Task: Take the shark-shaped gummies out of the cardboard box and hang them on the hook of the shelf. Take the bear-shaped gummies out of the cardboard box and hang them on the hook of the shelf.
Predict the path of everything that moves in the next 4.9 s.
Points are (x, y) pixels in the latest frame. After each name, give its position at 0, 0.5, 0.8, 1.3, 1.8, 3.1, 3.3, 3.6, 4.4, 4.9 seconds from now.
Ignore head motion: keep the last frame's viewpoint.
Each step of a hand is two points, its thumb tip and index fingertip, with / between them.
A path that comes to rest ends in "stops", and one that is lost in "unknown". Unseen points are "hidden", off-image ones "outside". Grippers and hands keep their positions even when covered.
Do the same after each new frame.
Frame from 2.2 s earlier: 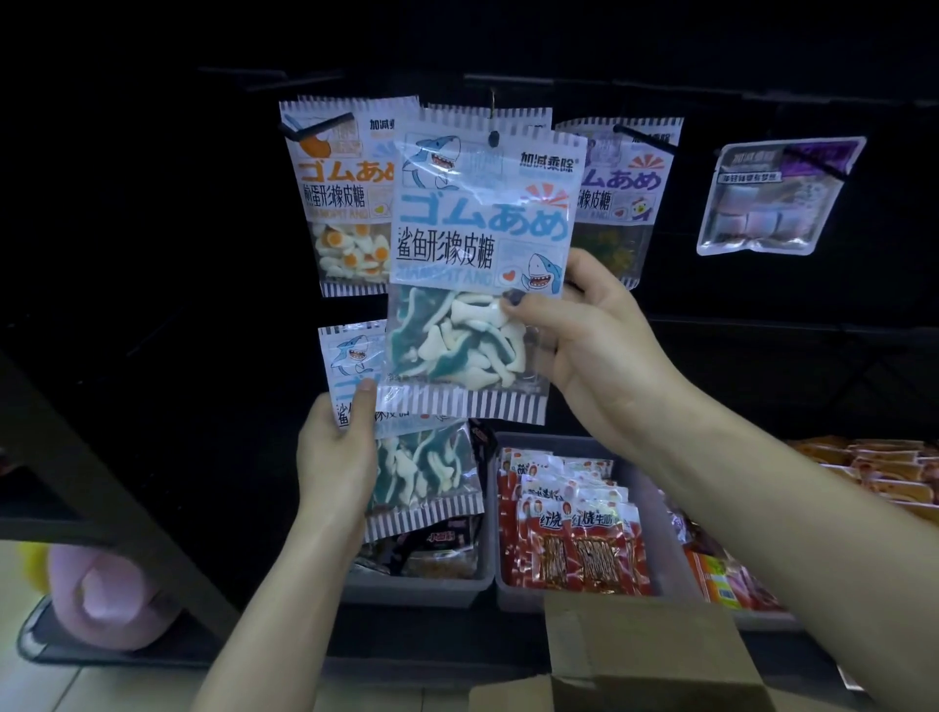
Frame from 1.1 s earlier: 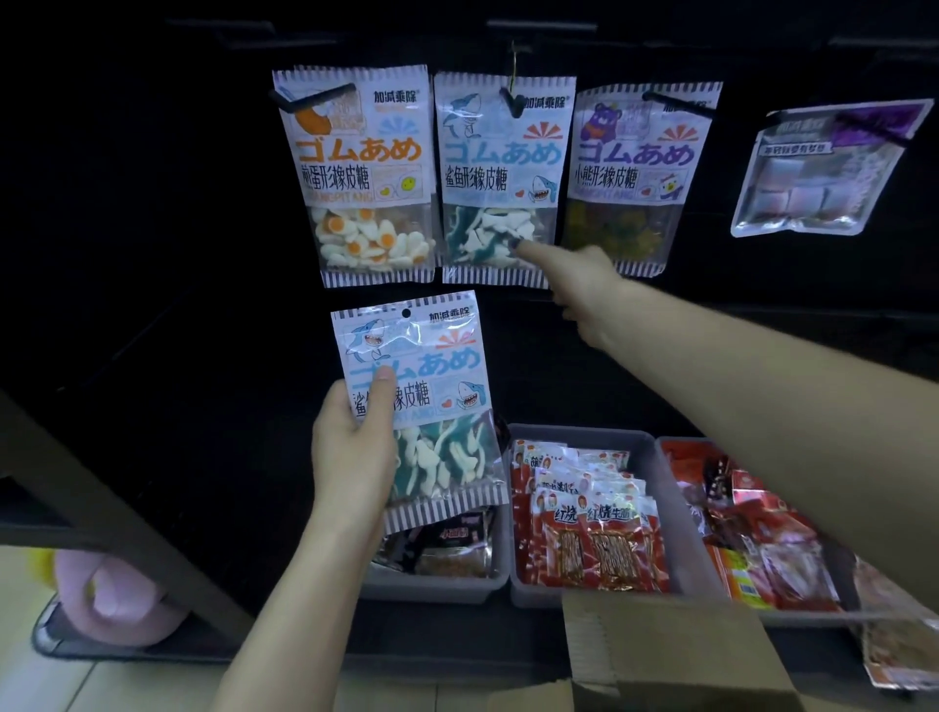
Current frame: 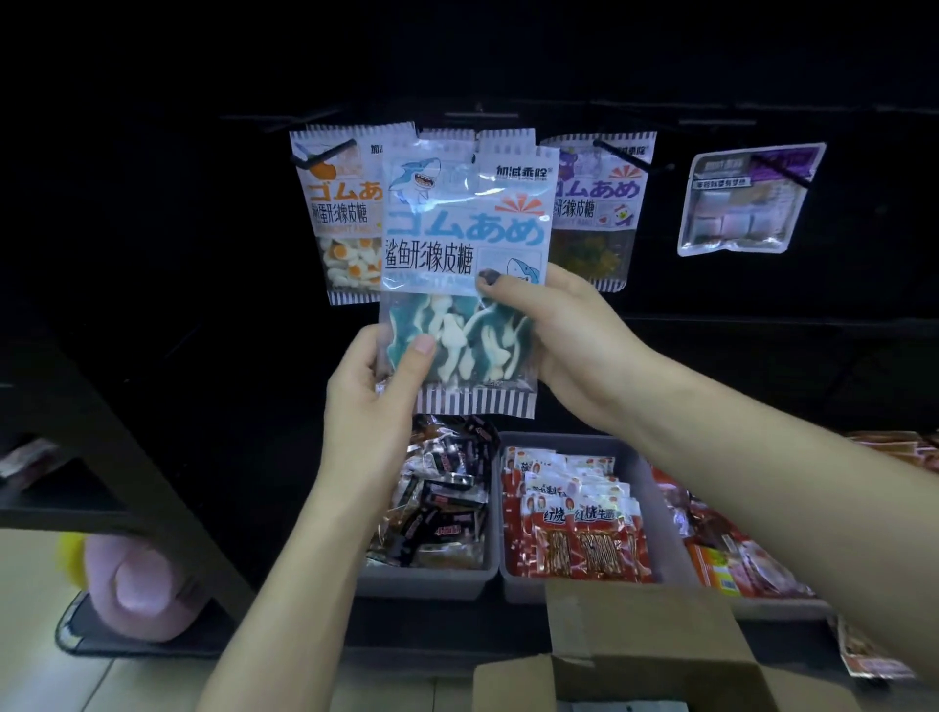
blue shark gummy bag: (465, 279) (469, 281) (470, 270) (477, 219) stops
left hand: (427, 335)/(434, 331) (428, 336)/(435, 331) (431, 344)/(428, 336) (445, 373)/(432, 357) (589, 497)/(577, 485) (543, 680)/(607, 624) (543, 684)/(608, 624) (544, 685)/(608, 623) (554, 691)/(606, 619) (556, 691)/(607, 620)
right hand: (483, 286)/(471, 280) (487, 290)/(481, 284) (487, 281)/(480, 277) (479, 232)/(487, 241) (547, 405)/(568, 407) outside outside outside outside outside

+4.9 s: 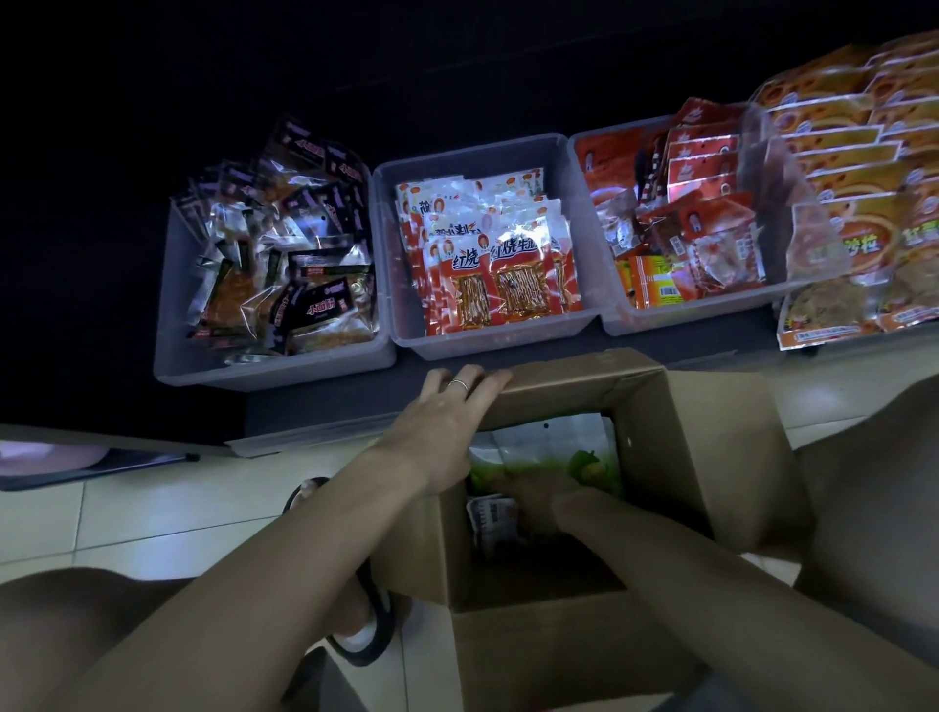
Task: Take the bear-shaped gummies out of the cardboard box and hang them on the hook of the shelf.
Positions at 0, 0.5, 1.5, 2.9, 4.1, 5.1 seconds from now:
purple bear gummy bag: (502, 526) (581, 513) (617, 701) (411, 111) hidden hidden
silver vitamin C roll gummy pouch: hidden (486, 453) (374, 333) (282, 75) (241, 101) (271, 73)
left hand: (450, 441)/(505, 365) (508, 415)/(501, 329) (413, 265)/(470, 276) outside outside outside
right hand: (500, 517)/(491, 492) (557, 474)/(533, 434) (542, 396)/(506, 331) (478, 77)/(475, 40) unknown

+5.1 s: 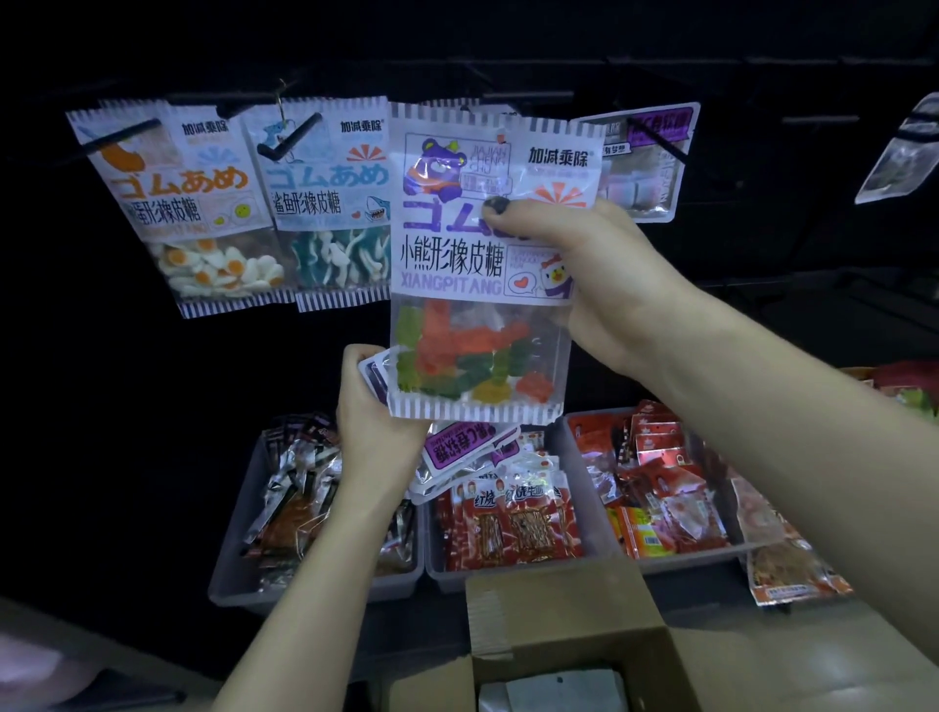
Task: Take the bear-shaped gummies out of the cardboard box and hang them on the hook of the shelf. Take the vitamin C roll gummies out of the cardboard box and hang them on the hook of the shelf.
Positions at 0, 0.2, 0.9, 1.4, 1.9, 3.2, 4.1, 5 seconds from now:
purple bear gummy bag: (489, 264) (500, 275) (488, 265) (492, 222) (469, 193) stops
silver vitamin C roll gummy pouch: (448, 433) (449, 436) (442, 411) (420, 404) (428, 388) (573, 370) (583, 431) (607, 379)
silver vitamin C roll gummy pouch: hidden hidden hidden hidden hidden (497, 437) (527, 498) (527, 448)
left hand: (430, 386)/(403, 364) (428, 381)/(401, 365) (438, 388)/(398, 368) (425, 375)/(376, 380) (438, 367)/(393, 372) (463, 356)/(466, 390) (520, 391)/(508, 422) (520, 379)/(499, 401)
right hand: (494, 225)/(486, 224) (501, 230)/(500, 230) (476, 214)/(478, 231) (492, 253)/(494, 237) (464, 200)/(471, 217) (606, 375)/(620, 369) (561, 371)/(566, 359) (631, 350)/(623, 356)

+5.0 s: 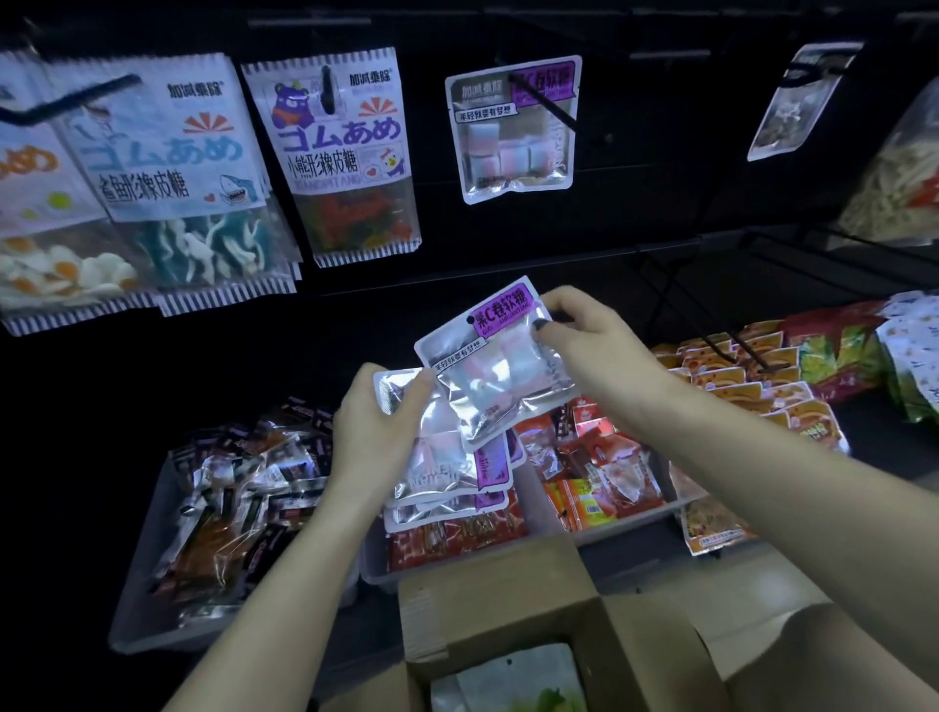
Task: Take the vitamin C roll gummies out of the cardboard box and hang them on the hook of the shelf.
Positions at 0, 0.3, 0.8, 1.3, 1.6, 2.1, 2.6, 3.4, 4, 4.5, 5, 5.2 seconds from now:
silver vitamin C roll gummy pouch: (496, 361) (539, 303) (627, 220) (619, 203) (582, 178) (527, 130) stops
silver vitamin C roll gummy pouch: (437, 440) (449, 427) (457, 417) (464, 416) (466, 413) (450, 400) (441, 398) (459, 428) (440, 418) (457, 408) (498, 398) (542, 310)
silver vitamin C roll gummy pouch: hidden hidden hidden hidden hidden hidden hidden hidden hidden (417, 471) (419, 402) (429, 387)
silver vitamin C roll gummy pouch: hidden hidden hidden hidden hidden hidden hidden hidden hidden hidden (425, 483) (441, 460)
left hand: (422, 368)/(406, 394) (431, 360)/(409, 385) (435, 356)/(415, 376) (442, 354)/(423, 377) (442, 357)/(423, 377) (427, 348)/(408, 373) (420, 345)/(401, 370) (420, 356)/(416, 381) (386, 356)/(385, 387) (393, 356)/(385, 389) (384, 348)/(375, 391) (410, 349)/(367, 376)
right hand: (532, 327)/(525, 334) (552, 323)/(550, 291) (631, 257)/(630, 205) (623, 231)/(614, 191) (592, 206)/(584, 181) (538, 160)/(536, 152) (533, 149)/(547, 156) (479, 432)/(503, 426) (479, 444)/(506, 455) (511, 400)/(505, 409) (509, 410)/(506, 392) (560, 325)/(552, 313)

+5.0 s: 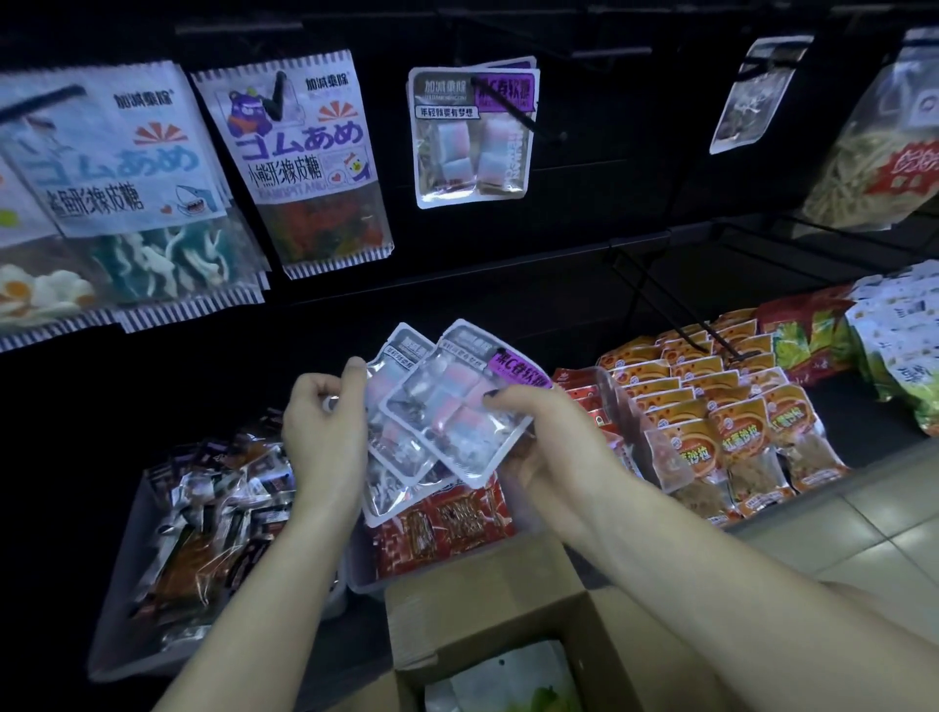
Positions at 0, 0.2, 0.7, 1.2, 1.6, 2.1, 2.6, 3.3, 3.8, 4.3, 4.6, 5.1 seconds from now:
silver vitamin C roll gummy pouch: (467, 401) (505, 307) (561, 193) (532, 190) (483, 148) (469, 133) (462, 125) (462, 125) (462, 125) (462, 125) (462, 125) hidden
silver vitamin C roll gummy pouch: (393, 408) (403, 391) (405, 389) (409, 391) (412, 384) (407, 379) (418, 397) (456, 385) (532, 267) (554, 216) (536, 201) (481, 146)
silver vitamin C roll gummy pouch: (402, 489) (418, 465) (422, 458) (426, 462) (427, 458) (423, 454) (421, 474) (410, 457) (418, 414) (417, 414) (416, 413) (404, 395)
left hand: (354, 355)/(347, 399) (381, 355)/(339, 384) (383, 360)/(342, 380) (389, 362)/(350, 381) (388, 357)/(350, 377) (382, 352)/(347, 372) (375, 360)/(359, 384) (409, 382)/(386, 383) (391, 387)/(378, 388) (391, 389)/(376, 391) (387, 387)/(371, 387) (376, 376)/(359, 365)
right hand: (483, 411)/(480, 393) (529, 324)/(520, 312) (590, 215)/(572, 188) (557, 205)/(552, 204) (500, 164)/(513, 178) (498, 147)/(521, 184) (442, 397)/(459, 411) (463, 401)/(493, 359) (559, 298)/(552, 261) (583, 242)/(568, 205) (557, 221)/(552, 209) (486, 163)/(513, 177)

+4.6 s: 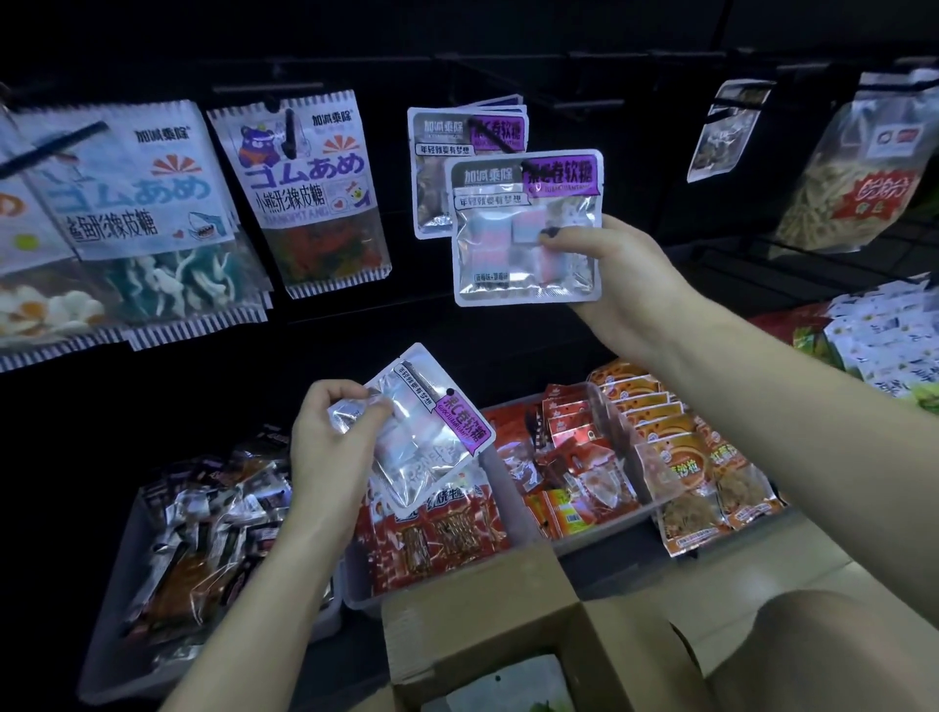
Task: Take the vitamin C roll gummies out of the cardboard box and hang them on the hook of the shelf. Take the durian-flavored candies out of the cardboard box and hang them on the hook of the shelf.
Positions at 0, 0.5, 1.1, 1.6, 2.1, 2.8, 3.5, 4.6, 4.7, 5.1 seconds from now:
silver vitamin C roll gummy pouch: (525, 228) (475, 177) (488, 157) (488, 157) (488, 157) (488, 157) hidden hidden hidden hidden
silver vitamin C roll gummy pouch: (414, 426) (401, 408) (409, 422) (532, 321) (555, 237) (535, 229) (487, 183) (481, 180) (487, 181) (490, 180)
left hand: (386, 401)/(371, 401) (376, 390)/(359, 380) (377, 420)/(362, 407) (486, 304)/(444, 289) (503, 202)/(458, 193) (488, 197)/(450, 191) (446, 153)/(373, 131) (444, 135)/(392, 145) (435, 139)/(377, 143) (455, 408)/(406, 368)
right hand: (545, 246)/(541, 234) (479, 192)/(504, 203) (447, 425)/(446, 421) (568, 314)/(569, 304) (590, 233)/(578, 214) (567, 225)/(560, 211) (510, 164)/(518, 135) (499, 150)/(513, 160) (509, 167)/(537, 171) (520, 421)/(540, 393)

